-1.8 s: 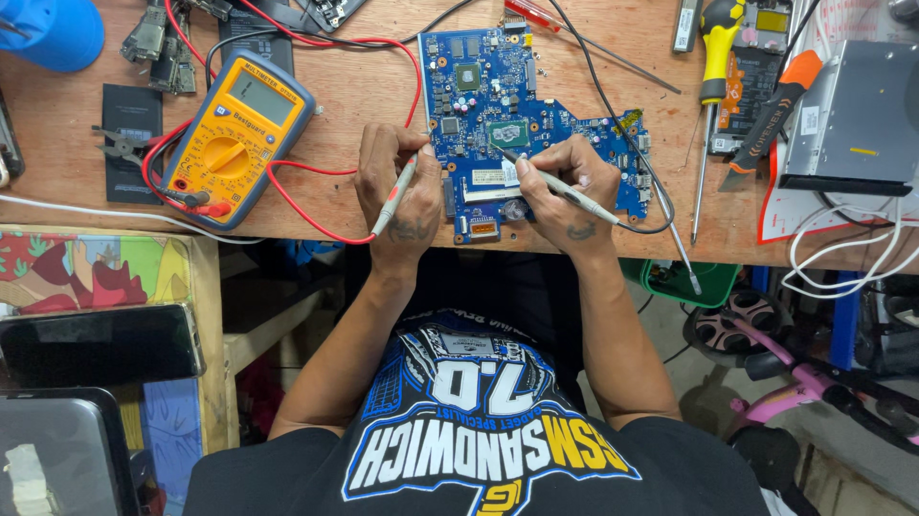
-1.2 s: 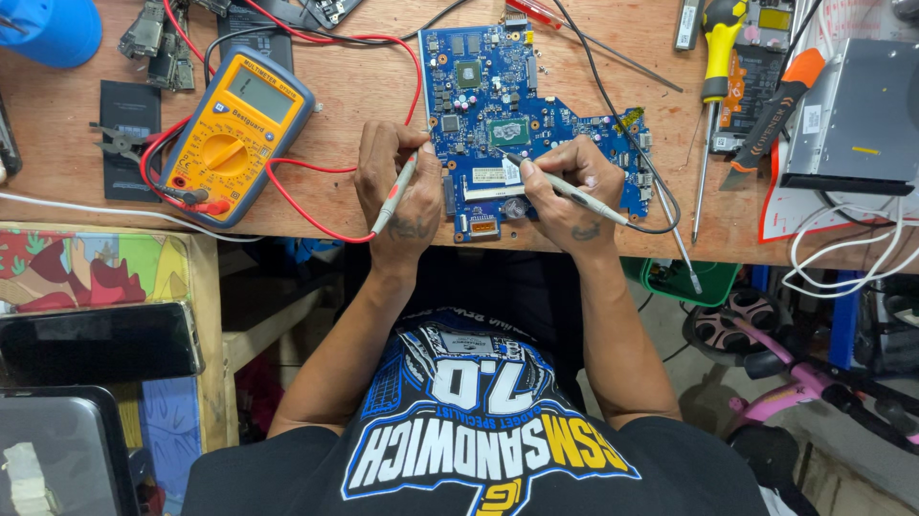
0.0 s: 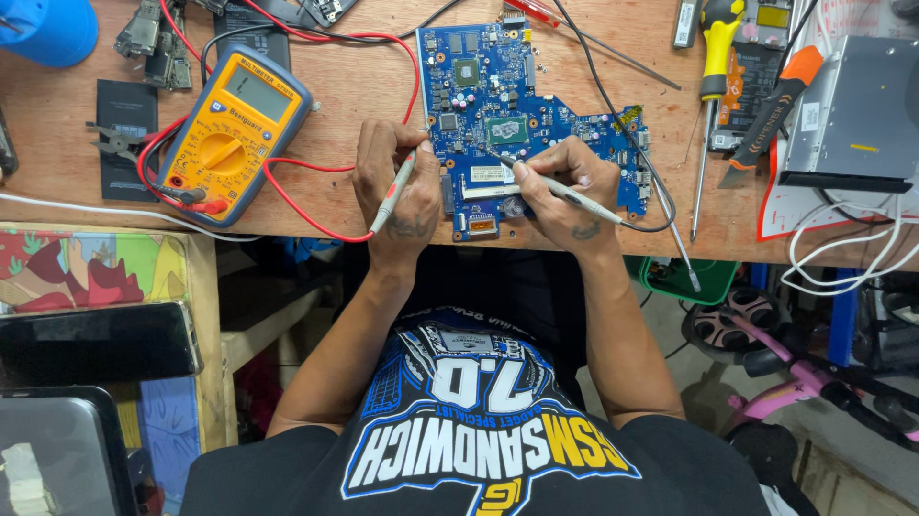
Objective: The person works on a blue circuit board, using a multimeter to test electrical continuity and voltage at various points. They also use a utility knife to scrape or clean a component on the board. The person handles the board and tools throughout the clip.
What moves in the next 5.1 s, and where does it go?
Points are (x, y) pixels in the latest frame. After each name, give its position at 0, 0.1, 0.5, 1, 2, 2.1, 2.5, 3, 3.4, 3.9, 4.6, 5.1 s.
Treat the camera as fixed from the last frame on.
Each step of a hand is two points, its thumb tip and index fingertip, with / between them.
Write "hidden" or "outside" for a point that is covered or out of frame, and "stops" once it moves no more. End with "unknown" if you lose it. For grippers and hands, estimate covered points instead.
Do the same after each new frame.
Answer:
gray multimeter probe with red lead: (395, 191) (394, 192) (394, 191) (397, 195) (458, 214) stops
gray multimeter probe with black lead: (566, 192) (569, 191) (569, 191) (567, 193) (600, 200) stops
left hand: (423, 146)/(420, 147) (424, 145)/(421, 148) (425, 144)/(420, 146) (428, 147)/(426, 146) (498, 175)/(492, 166) stops
right hand: (523, 164)/(537, 171) (525, 161)/(539, 170) (523, 161)/(538, 170) (527, 164)/(541, 171) (559, 166)/(571, 172) stops

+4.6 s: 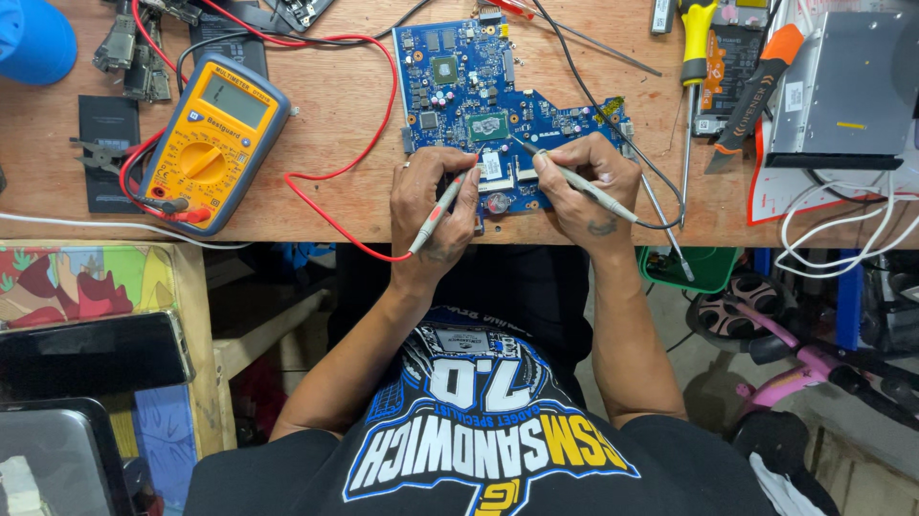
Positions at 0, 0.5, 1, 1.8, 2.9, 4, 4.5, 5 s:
gray multimeter probe with black lead: (584, 185) (584, 187) (584, 185) (590, 156) (586, 159) (576, 173) (577, 174) (600, 124)
right hand: (541, 155)/(554, 161) (540, 157)/(553, 162) (541, 155)/(554, 163) (542, 126)/(562, 131) (541, 128)/(559, 137) (531, 143)/(551, 150) (530, 143)/(550, 151) (556, 110)/(568, 100)

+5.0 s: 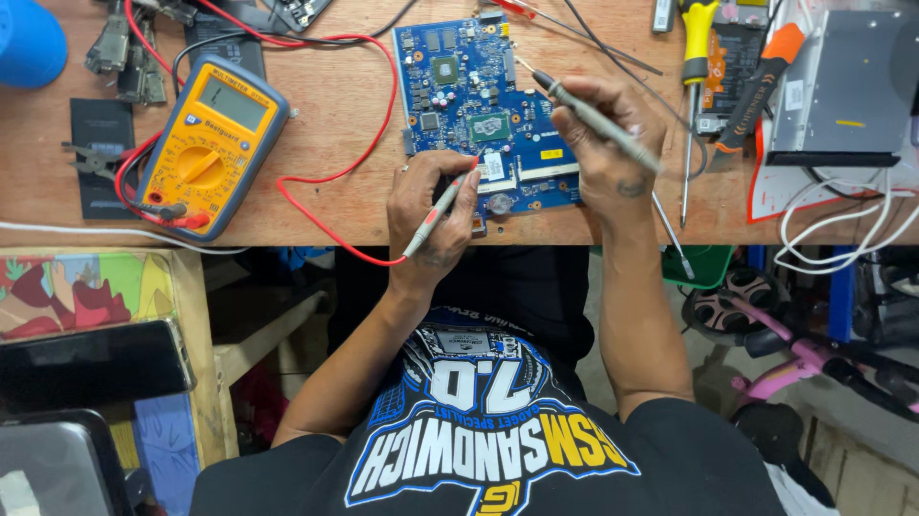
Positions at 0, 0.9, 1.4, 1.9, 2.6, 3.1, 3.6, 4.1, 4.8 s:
gray multimeter probe with red lead: (435, 214) (407, 183) (391, 176) (401, 187) (400, 180) (405, 176) (410, 169) (408, 163) (418, 167)
gray multimeter probe with black lead: (599, 122) (435, 73) (409, 82) (414, 89) (405, 88) stops
orange and black utility knife: (754, 92) (754, 92) (754, 92) (763, 66) (598, 134) (605, 95) (589, 66) (582, 66) (581, 65)
left hand: (474, 173)/(467, 166) (464, 132)/(458, 112) (439, 110)/(439, 106) (447, 120)/(447, 114) (442, 120)/(439, 106) (446, 119)/(446, 104) stops
right hand: (555, 108)/(567, 98) (476, 125)/(480, 105) (744, 111)/(785, 82) (739, 116)/(780, 86) (556, 126)/(574, 110) (585, 97)/(589, 97) (574, 68)/(645, 0) (568, 67)/(629, 6) (565, 66)/(623, 11)

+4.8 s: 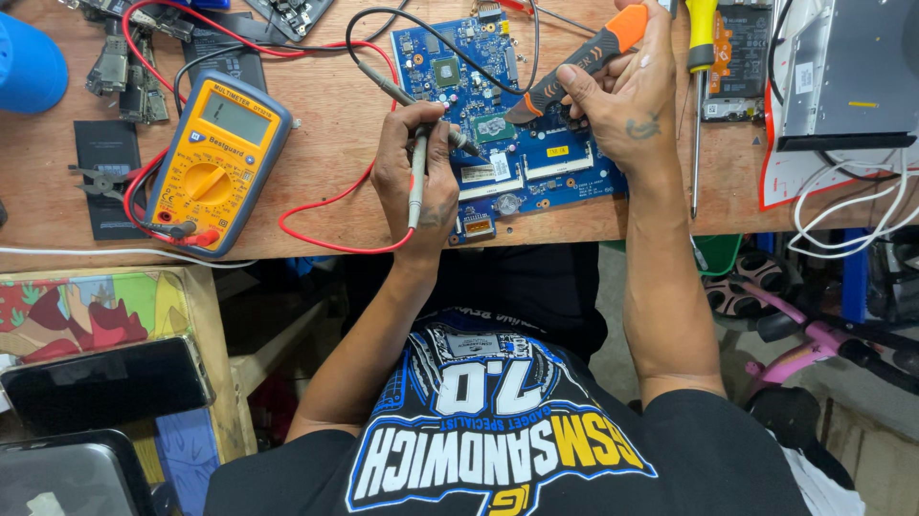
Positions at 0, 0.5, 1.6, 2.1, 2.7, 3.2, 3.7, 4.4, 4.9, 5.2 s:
orange and black utility knife: (577, 66) (571, 66) (570, 67) (570, 66) (570, 69) (587, 75) (564, 152) (552, 164) stops
right hand: (562, 67)/(618, 9) (555, 67)/outside (557, 64)/(603, 5) (557, 66)/(602, 6) (559, 66)/(601, 9) (563, 88)/(603, 49) (549, 156)/(573, 141) (554, 156)/(561, 155) stops

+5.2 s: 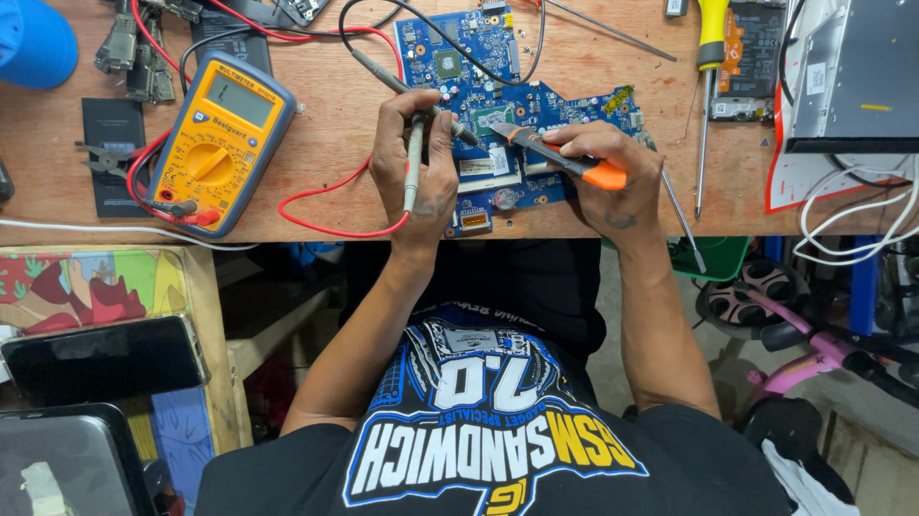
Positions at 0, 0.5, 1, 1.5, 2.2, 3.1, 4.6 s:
orange and black utility knife: (561, 156) (548, 161) (536, 167) (550, 160) (539, 168) (592, 96) (587, 91)
right hand: (559, 154)/(568, 149) (542, 158)/(555, 150) (534, 168)/(547, 155) (539, 158)/(557, 151) (527, 166)/(537, 151) (584, 90)/(621, 59) (580, 84)/(640, 45)

